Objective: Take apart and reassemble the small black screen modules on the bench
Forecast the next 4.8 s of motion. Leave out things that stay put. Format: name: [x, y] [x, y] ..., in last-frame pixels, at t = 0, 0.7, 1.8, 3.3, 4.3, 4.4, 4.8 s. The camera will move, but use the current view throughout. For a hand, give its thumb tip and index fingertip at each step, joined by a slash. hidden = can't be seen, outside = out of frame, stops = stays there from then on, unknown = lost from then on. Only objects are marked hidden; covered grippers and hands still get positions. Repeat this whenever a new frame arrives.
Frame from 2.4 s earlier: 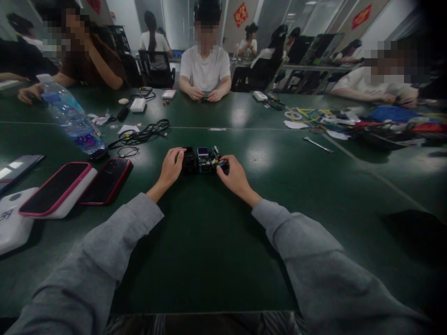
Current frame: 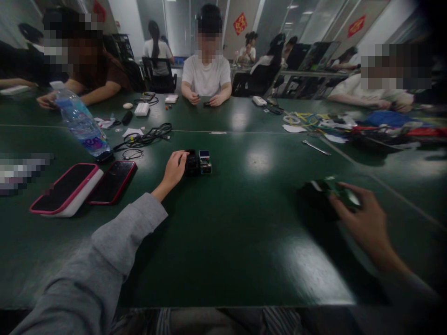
black plastic module case: [334, 206] [228, 171] [233, 163] [237, 155] stops
green circuit board with small screen: hidden [229, 166] [232, 159] [237, 150] stops
green circuit board with small screen: [205, 162] [205, 162] [205, 162] [205, 162] [218, 166] stops
left hand: [184, 154]/[189, 154] [185, 154]/[189, 154] [187, 155]/[190, 154] [193, 160]/[195, 158] [198, 165]/[196, 153] stops

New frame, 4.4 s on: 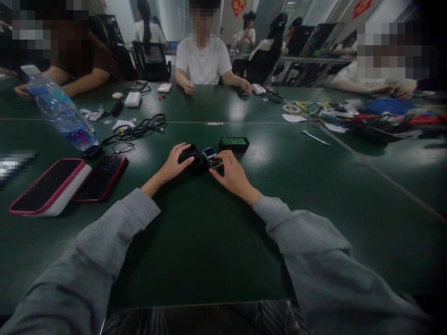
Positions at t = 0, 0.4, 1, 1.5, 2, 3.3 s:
green circuit board with small screen: [212, 158] [213, 158] [213, 158] [213, 157] [213, 157] [428, 223]
black plastic module case: [191, 158] [192, 158] [201, 163] stops
right hand: [212, 169]/[214, 159] [217, 168]/[216, 157] [218, 168]/[216, 157] [218, 168]/[216, 157] [218, 168]/[216, 156] [239, 175]/[245, 154]

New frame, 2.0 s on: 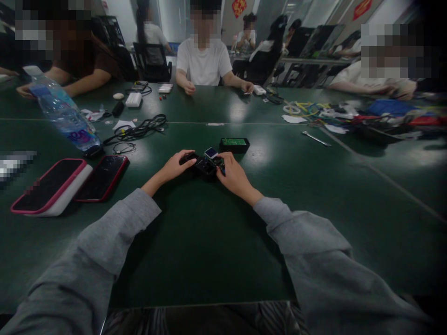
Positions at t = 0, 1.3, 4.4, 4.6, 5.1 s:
green circuit board with small screen: [214, 157] [428, 224] [192, 162] stops
black plastic module case: [203, 165] [200, 167] [192, 164] stops
right hand: [219, 168]/[216, 157] [240, 176]/[246, 154] [193, 170]/[191, 154] stops

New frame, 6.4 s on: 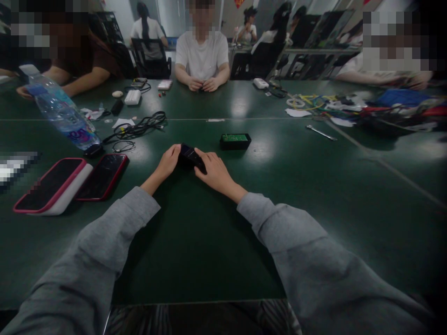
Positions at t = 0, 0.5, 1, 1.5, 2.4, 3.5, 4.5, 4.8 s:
left hand: [180, 145]/[184, 149] [182, 147]/[185, 146] [183, 148]/[187, 145] [183, 148]/[187, 144] [184, 146]/[188, 147] [189, 150]/[191, 146] stops
right hand: [196, 168]/[197, 148] [195, 169]/[198, 152] [196, 170]/[198, 153] [196, 170]/[198, 153] [196, 172]/[196, 153] [199, 160]/[202, 151] [198, 161]/[200, 154] [200, 157]/[203, 151]

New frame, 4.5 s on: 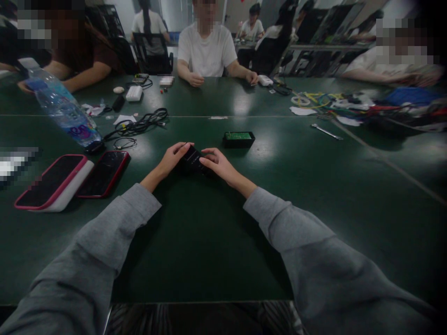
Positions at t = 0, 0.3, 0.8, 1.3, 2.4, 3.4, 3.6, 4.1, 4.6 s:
black plastic module case: [193, 160] [195, 158] [198, 156] [197, 156] [198, 155] [200, 156] [202, 156] [199, 162] [200, 162]
left hand: [189, 144]/[193, 145] [191, 146]/[193, 145] [198, 157]/[195, 146] [200, 162]/[194, 142] [199, 160]/[195, 142] [198, 154]/[196, 145] [194, 150]/[194, 144] [188, 145]/[195, 146] [192, 146]/[199, 152]
right hand: [200, 159]/[203, 152] [203, 155]/[205, 149] [207, 153]/[209, 147] [207, 154]/[208, 147] [204, 155]/[206, 149] [207, 152]/[207, 148] [207, 153]/[205, 149] [202, 159]/[199, 155] [202, 160]/[200, 155]

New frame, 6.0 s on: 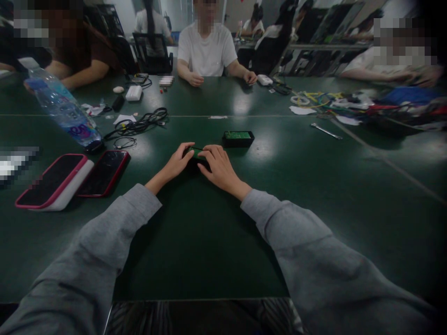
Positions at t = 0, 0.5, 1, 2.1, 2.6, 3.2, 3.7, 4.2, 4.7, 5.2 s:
right hand: [200, 165]/[198, 155] [200, 163]/[203, 147] stops

